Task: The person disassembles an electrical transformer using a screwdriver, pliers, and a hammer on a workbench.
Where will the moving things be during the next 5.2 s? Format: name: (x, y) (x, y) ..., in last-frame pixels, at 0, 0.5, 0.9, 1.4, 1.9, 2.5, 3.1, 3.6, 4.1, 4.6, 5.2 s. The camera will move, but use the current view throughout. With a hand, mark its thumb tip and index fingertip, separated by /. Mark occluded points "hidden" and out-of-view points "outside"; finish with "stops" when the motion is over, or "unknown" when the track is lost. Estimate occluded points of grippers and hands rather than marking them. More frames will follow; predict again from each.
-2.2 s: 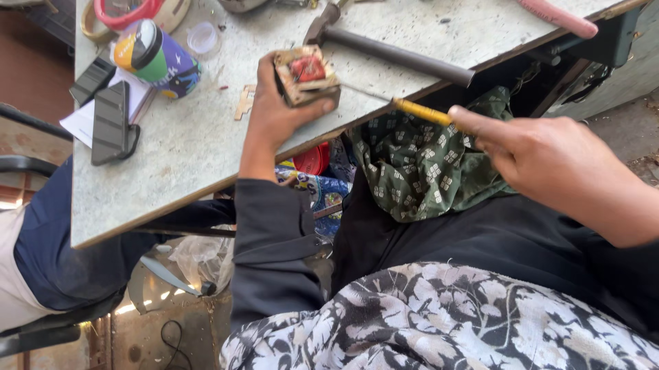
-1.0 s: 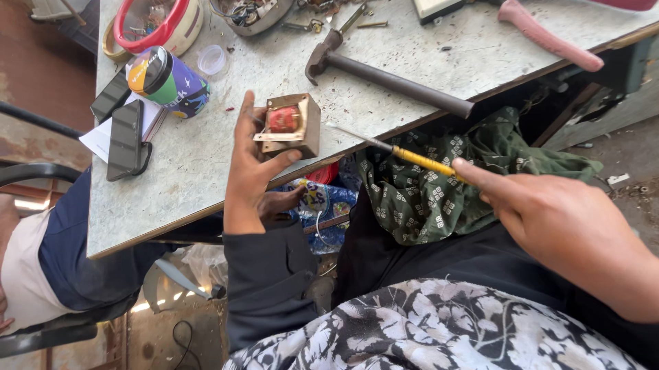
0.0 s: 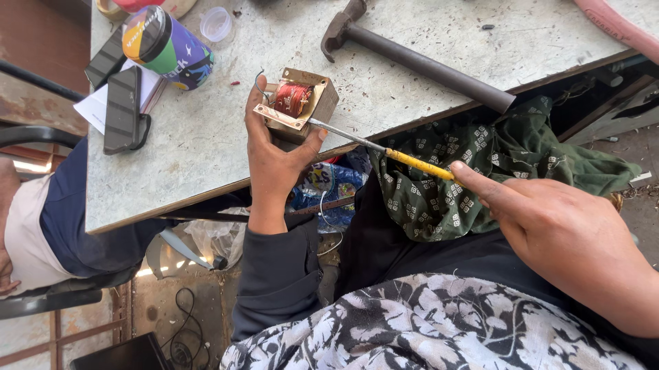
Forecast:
transformer with red coil: (299, 104) (295, 91) (296, 83) (301, 78) (308, 75) (313, 83) (323, 87) (343, 82) (376, 61) (377, 65) (386, 58)
screwdriver with yellow shaft and green handle: (432, 170) (432, 141) (419, 138) (460, 120) (446, 87) (442, 129) (517, 47) outside stops
pliers with pink handles: (613, 23) (613, 23) (613, 23) (613, 23) (613, 23) (613, 23) (613, 23) outside outside (486, 170) (484, 137)
left hand: (324, 133)/(260, 78) (324, 117)/(272, 92) (322, 101)/(277, 86) (319, 102)/(276, 70) (332, 103)/(282, 68) (336, 102)/(290, 74) (345, 108)/(300, 83) (368, 102)/(315, 77) (403, 92)/(339, 54) (402, 90)/(348, 53) (406, 92)/(353, 46)
right hand: (499, 209)/(466, 165) (524, 203)/(469, 140) (470, 176)/(441, 128) (535, 162)/(495, 111) (562, 120)/(482, 75) (496, 167)/(465, 122) (587, 93)/(559, 56) outside outside (489, 172)/(467, 169) (476, 141)/(453, 150)

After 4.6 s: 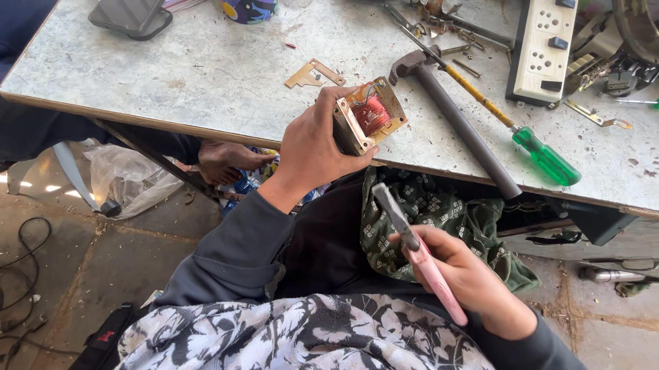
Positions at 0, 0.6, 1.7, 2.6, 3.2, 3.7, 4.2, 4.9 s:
transformer with red coil: (369, 116) (377, 115) (377, 121) (379, 129) (379, 140) (380, 135) (426, 235) (426, 248)
pliers with pink handles: (415, 250) (412, 217) (408, 203) (412, 229) (405, 244) (412, 263) (473, 360) (489, 325)
left hand: (377, 148)/(351, 91) (378, 151)/(357, 88) (381, 155)/(366, 90) (384, 160)/(365, 103) (379, 177)/(373, 112) (375, 171)/(367, 109) (410, 262)/(420, 203) (426, 272)/(422, 232)
right hand: (412, 251)/(393, 240) (412, 220)/(388, 218) (403, 238)/(394, 224) (408, 261)/(398, 249) (393, 262)/(391, 241) (403, 269)/(392, 256) (519, 345)/(431, 332) (471, 343)/(450, 336)

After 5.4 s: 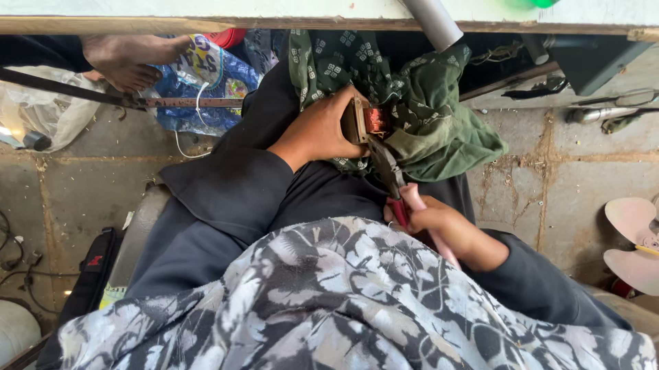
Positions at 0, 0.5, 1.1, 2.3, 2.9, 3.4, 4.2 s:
transformer with red coil: (366, 121) (369, 129) (370, 138) (358, 125) (362, 134) (364, 131) (368, 114)
pliers with pink handles: (407, 200) (412, 214) (413, 221) (422, 196) (427, 183) (430, 186) (465, 169)
left hand: (366, 152)/(362, 102) (366, 159)/(369, 103) (365, 166)/(373, 115) (366, 148)/(363, 95) (369, 158)/(365, 107) (369, 154)/(370, 102) (367, 145)/(364, 64)
right hand: (413, 226)/(392, 217) (421, 240)/(402, 232) (419, 243)/(401, 229) (415, 207)/(395, 199) (413, 205)/(399, 192) (447, 190)/(402, 190) (456, 200)/(465, 168)

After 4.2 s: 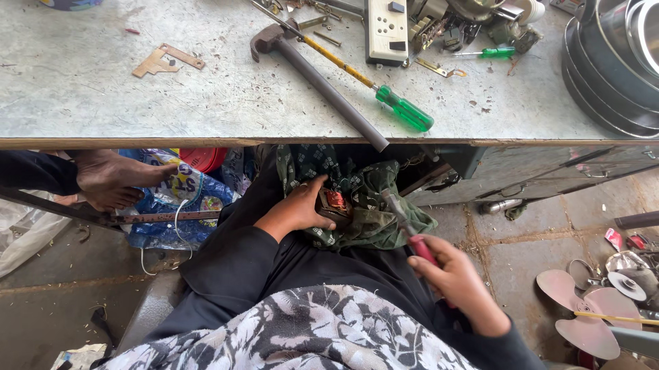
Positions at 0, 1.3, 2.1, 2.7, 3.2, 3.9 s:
transformer with red coil: (334, 205) (317, 202) (317, 202) (322, 199) (324, 199) (326, 202)
pliers with pink handles: (414, 238) (391, 241) (374, 251) (371, 242) (371, 244) (380, 249)
left hand: (335, 230)/(326, 172) (384, 249)/(390, 251) (327, 259)/(333, 254) (331, 221)/(305, 174) (331, 218)/(313, 184) (333, 220)/(316, 187)
right hand: (413, 263)/(414, 239) (389, 262)/(372, 239) (395, 262)/(357, 254) (389, 246)/(352, 247) (391, 250)/(354, 251) (396, 251)/(362, 253)

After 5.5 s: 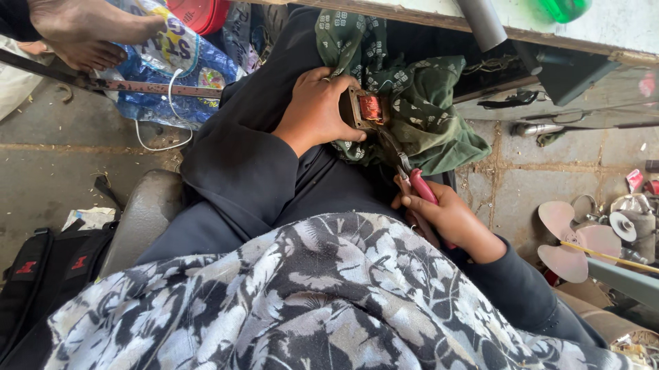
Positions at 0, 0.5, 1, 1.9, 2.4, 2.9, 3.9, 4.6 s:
transformer with red coil: (364, 109) (371, 109) (367, 99) (367, 96) (371, 98) (366, 110) (374, 127) (381, 141)
pliers with pink handles: (413, 183) (419, 186) (422, 199) outside outside (557, 15) (452, 196) (431, 220)
left hand: (360, 137)/(357, 89) (369, 138)/(364, 86) (371, 130)/(357, 80) (368, 127)/(364, 71) (369, 128)/(365, 75) (365, 139)/(364, 88) (366, 156)/(374, 104) (372, 169)/(381, 118)
right hand: (404, 202)/(398, 204) (426, 201)/(403, 187) (419, 228)/(411, 214) outside outside outside (457, 200)/(448, 183) (419, 239)/(419, 212)

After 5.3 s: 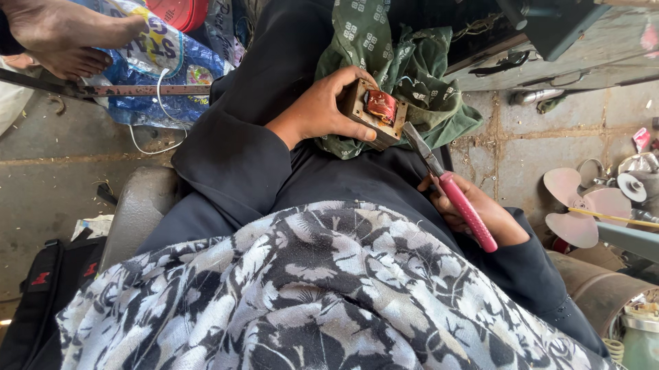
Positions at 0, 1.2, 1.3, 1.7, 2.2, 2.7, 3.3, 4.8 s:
transformer with red coil: (376, 112) (372, 110) (372, 110) (371, 109) (371, 107) (370, 119) (373, 104) (381, 86)
pliers with pink handles: (445, 182) (457, 160) (457, 160) (454, 163) (456, 155) (459, 152) (440, 156) (460, 139)
left hand: (369, 140)/(374, 90) (370, 131)/(374, 88) (371, 130)/(374, 87) (371, 129)/(374, 86) (373, 122)/(371, 85) (363, 143)/(375, 97) (373, 135)/(377, 92) (394, 109)/(368, 64)
right hand: (439, 197)/(430, 186) (446, 156)/(424, 171) (447, 157)/(424, 171) (443, 161)/(421, 171) (444, 154)/(418, 170) (448, 153)/(425, 170) (423, 164)/(414, 180) (446, 145)/(431, 168)

